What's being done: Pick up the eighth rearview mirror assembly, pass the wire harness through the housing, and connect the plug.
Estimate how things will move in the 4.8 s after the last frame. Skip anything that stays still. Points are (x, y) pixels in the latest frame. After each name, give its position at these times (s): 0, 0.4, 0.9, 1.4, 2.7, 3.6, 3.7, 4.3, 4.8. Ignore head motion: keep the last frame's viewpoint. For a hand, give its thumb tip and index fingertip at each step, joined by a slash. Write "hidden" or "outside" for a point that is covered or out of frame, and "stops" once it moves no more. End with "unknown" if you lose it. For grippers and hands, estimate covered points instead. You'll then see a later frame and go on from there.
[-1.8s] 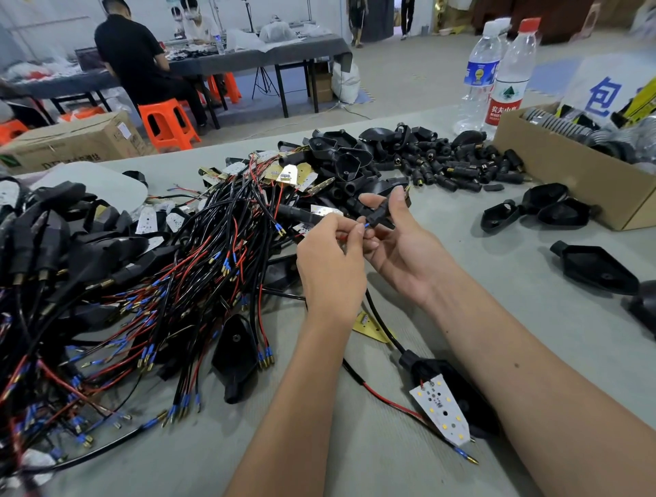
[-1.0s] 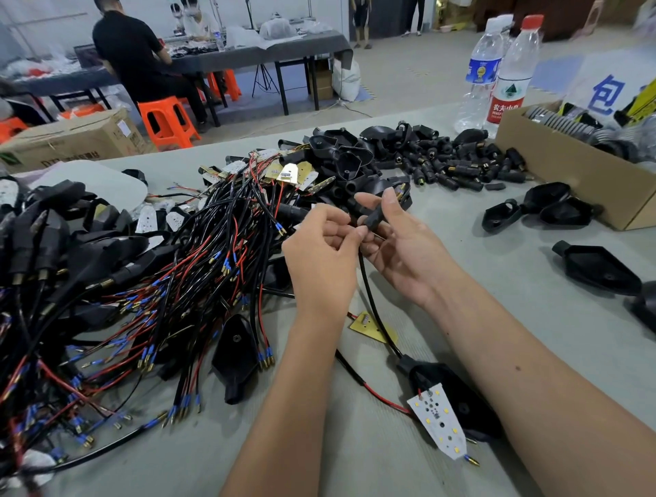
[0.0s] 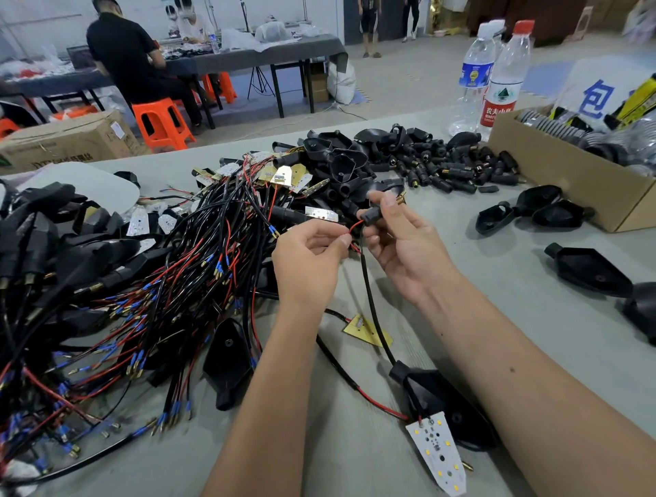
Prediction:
black mirror housing: (449, 408) (449, 408) (449, 408) (449, 408) (444, 421) (355, 367) (348, 362) (343, 356) (349, 358)
wire harness with white LED board: (373, 309) (368, 310) (368, 309) (365, 307) (389, 321) (332, 299) (326, 299) (327, 279) (336, 264)
black cylindrical plug stem: (372, 215) (366, 221) (364, 223) (364, 224) (387, 247) (383, 229) (379, 224) (372, 226) (370, 229)
left hand: (343, 239)/(347, 233) (342, 240)/(352, 237) (343, 238)/(347, 240) (356, 238)/(353, 233) (396, 263)/(396, 269) (358, 255)/(363, 257) (353, 254)/(359, 255) (344, 248)/(350, 252) (358, 234)/(364, 238)
right hand: (380, 198)/(365, 197) (371, 202)/(360, 204) (368, 207)/(360, 206) (366, 208)/(358, 209) (381, 195)/(368, 217) (408, 187)/(396, 207) (394, 197)/(394, 206) (388, 199)/(394, 210) (390, 196)/(391, 204)

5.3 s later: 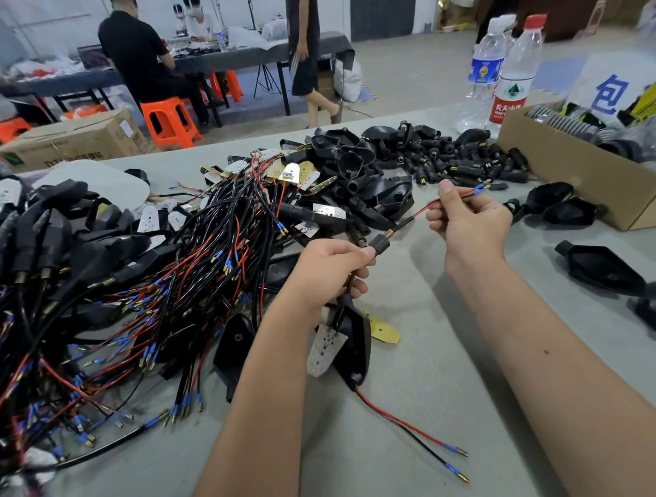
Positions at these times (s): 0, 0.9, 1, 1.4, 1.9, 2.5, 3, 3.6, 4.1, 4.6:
black mirror housing: (352, 343) (322, 299) (325, 301) (324, 286) (318, 266) (326, 271) (335, 266) (338, 260) (333, 252) (333, 243)
wire harness with white LED board: (367, 258) (374, 208) (381, 208) (404, 202) (407, 209) (407, 211) (406, 212) (424, 204) (414, 205) (414, 207)
black cylindrical plug stem: (377, 245) (350, 234) (357, 235) (363, 236) (362, 235) (359, 239) (358, 233) (371, 227) (364, 230) (364, 229)
left hand: (369, 251)/(373, 266) (345, 243)/(341, 256) (351, 247)/(346, 257) (356, 262)/(346, 251) (345, 267)/(335, 252) (340, 250)/(336, 255) (350, 240)/(355, 245) (331, 236)/(341, 254) (320, 230)/(326, 236) (318, 232)/(323, 233)
right hand: (440, 185)/(442, 196) (395, 192)/(385, 212) (376, 203)/(368, 220) (390, 204)/(383, 214) (375, 215)/(389, 216) (367, 222)/(386, 221) (361, 226)/(372, 227) (395, 202)/(392, 208) (366, 217)/(365, 220) (367, 220)/(367, 219)

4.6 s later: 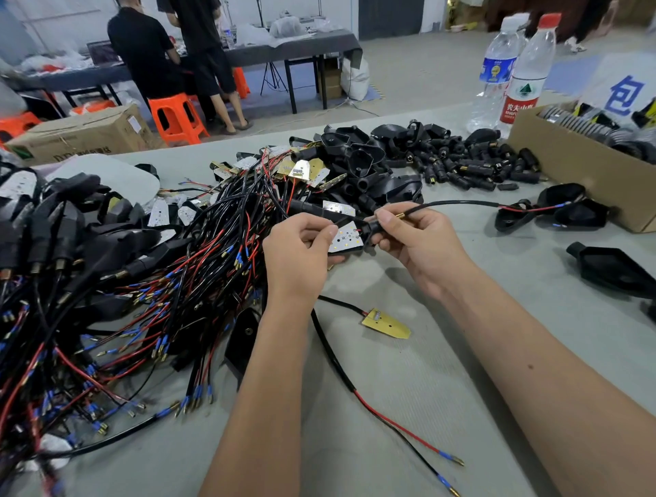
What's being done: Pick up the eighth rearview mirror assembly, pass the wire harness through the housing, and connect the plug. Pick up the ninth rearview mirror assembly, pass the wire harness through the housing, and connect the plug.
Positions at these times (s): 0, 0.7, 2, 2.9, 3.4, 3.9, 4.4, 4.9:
black mirror housing: (343, 240) (340, 235) (299, 227) (67, 210) (70, 225) stops
wire harness with white LED board: (425, 205) (437, 205) (371, 227) (10, 312) hidden hidden hidden hidden
black cylindrical plug stem: (375, 226) (379, 219) (341, 226) (59, 250) (65, 253) stops
wire harness with white LED board: hidden hidden hidden hidden (237, 201) (266, 171) (252, 161) (315, 147)
left hand: (329, 229)/(334, 229) (325, 224)/(328, 228) (269, 199)/(280, 226) (8, 329)/outside (218, 240)/(223, 228) (269, 183)/(292, 199) (246, 153)/(261, 149) (313, 142)/(344, 134)
right hand: (378, 218)/(378, 217) (410, 194)/(406, 208) (344, 233)/(344, 219) (34, 267)/(58, 225) (271, 196)/(278, 183) (313, 178)/(308, 182) (369, 246)/(376, 248) (342, 190)/(327, 186)

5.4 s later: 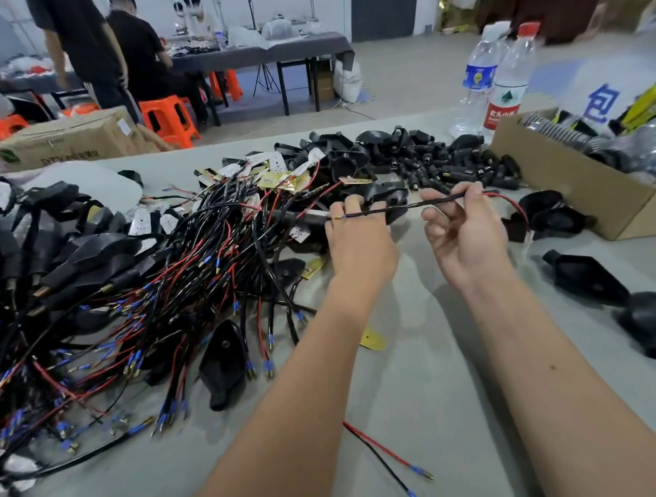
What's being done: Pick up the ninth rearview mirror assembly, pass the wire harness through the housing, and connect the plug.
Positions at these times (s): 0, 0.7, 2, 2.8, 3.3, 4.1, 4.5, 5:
wire harness with white LED board: (410, 206) (404, 197) (379, 227) (349, 251) (328, 272) (324, 277) (304, 276) (283, 271)
black mirror housing: (381, 200) (377, 185) (347, 243) (386, 221) (414, 219) (436, 224) (441, 247) (432, 251)
left hand: (387, 228)/(379, 210) (383, 209)/(377, 215) (348, 268)/(326, 254) (333, 272)/(327, 265) (296, 290)/(304, 294) (266, 290)/(276, 289) (248, 277)/(256, 279) (228, 251)/(234, 264)
right hand: (472, 185)/(454, 193) (446, 191)/(447, 187) (376, 217)/(377, 223) (362, 222)/(368, 229) (388, 216)/(391, 221) (432, 225)/(432, 213) (351, 226)/(356, 211) (305, 277)/(308, 276)

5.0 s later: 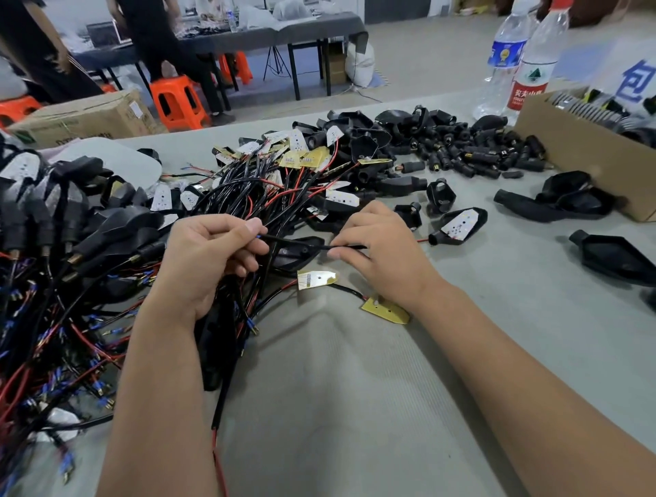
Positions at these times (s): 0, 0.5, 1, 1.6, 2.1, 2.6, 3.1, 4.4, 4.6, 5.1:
wire harness with white LED board: (308, 245) (312, 239) (312, 231) (295, 249) (276, 245) (292, 269) (349, 242) (341, 242) (339, 241) (341, 234)
black mirror housing: (459, 226) (446, 235) (454, 245) (404, 245) (409, 241) (405, 231) (402, 220) (383, 215) (383, 213) (395, 210)
left hand: (254, 223)/(260, 235) (204, 204)/(215, 214) (210, 199)/(214, 209) (180, 210)/(185, 219) (352, 237)/(355, 225) (354, 250)/(364, 243) (364, 238)/(367, 221) (368, 237)/(363, 225) (366, 235)/(360, 219) (342, 235)/(349, 234)
right hand: (328, 251)/(331, 251) (344, 248)/(345, 245) (349, 240)/(356, 241) (375, 265)/(380, 234) (401, 227)/(419, 230) (402, 207)/(413, 223) (404, 195)/(413, 204) (398, 199)/(379, 198) (399, 195)/(380, 195) (409, 192)/(395, 191)

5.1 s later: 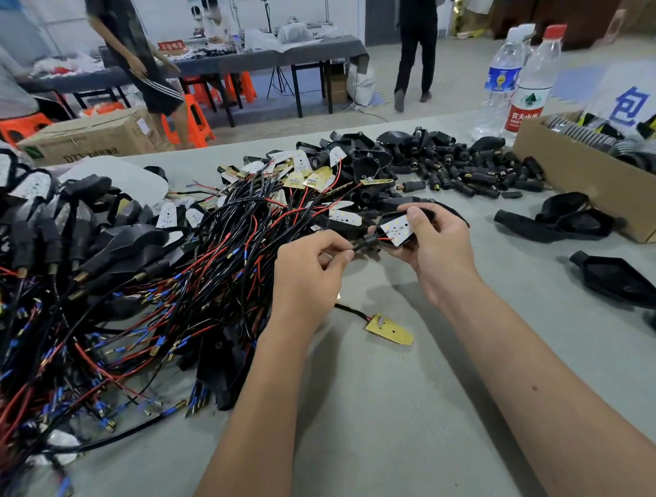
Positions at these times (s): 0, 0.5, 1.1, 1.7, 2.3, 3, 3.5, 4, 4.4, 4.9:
wire harness with white LED board: (343, 253) (344, 252) (343, 255) (334, 263) (333, 260) (330, 259) (330, 261) (335, 256) (340, 263) (311, 259)
black mirror housing: (397, 230) (391, 232) (390, 232) (373, 240) (375, 239) (373, 241) (373, 241) (397, 231) (414, 233) (417, 277)
left hand: (345, 254)/(351, 254) (349, 249)/(345, 247) (344, 259)/(353, 258) (381, 262)/(353, 242) (375, 261)/(350, 248) (373, 260)/(348, 252) (367, 262)/(354, 250) (344, 256)/(347, 250) (342, 271)/(342, 262) (238, 207)/(238, 208)
right hand: (410, 213)/(397, 212) (402, 213)/(390, 212) (401, 212)/(390, 211) (382, 219)/(376, 224) (372, 236)/(374, 221) (384, 232)/(371, 225) (388, 230)/(375, 224) (410, 222)/(400, 214) (425, 227)/(414, 218) (424, 263)/(433, 267)

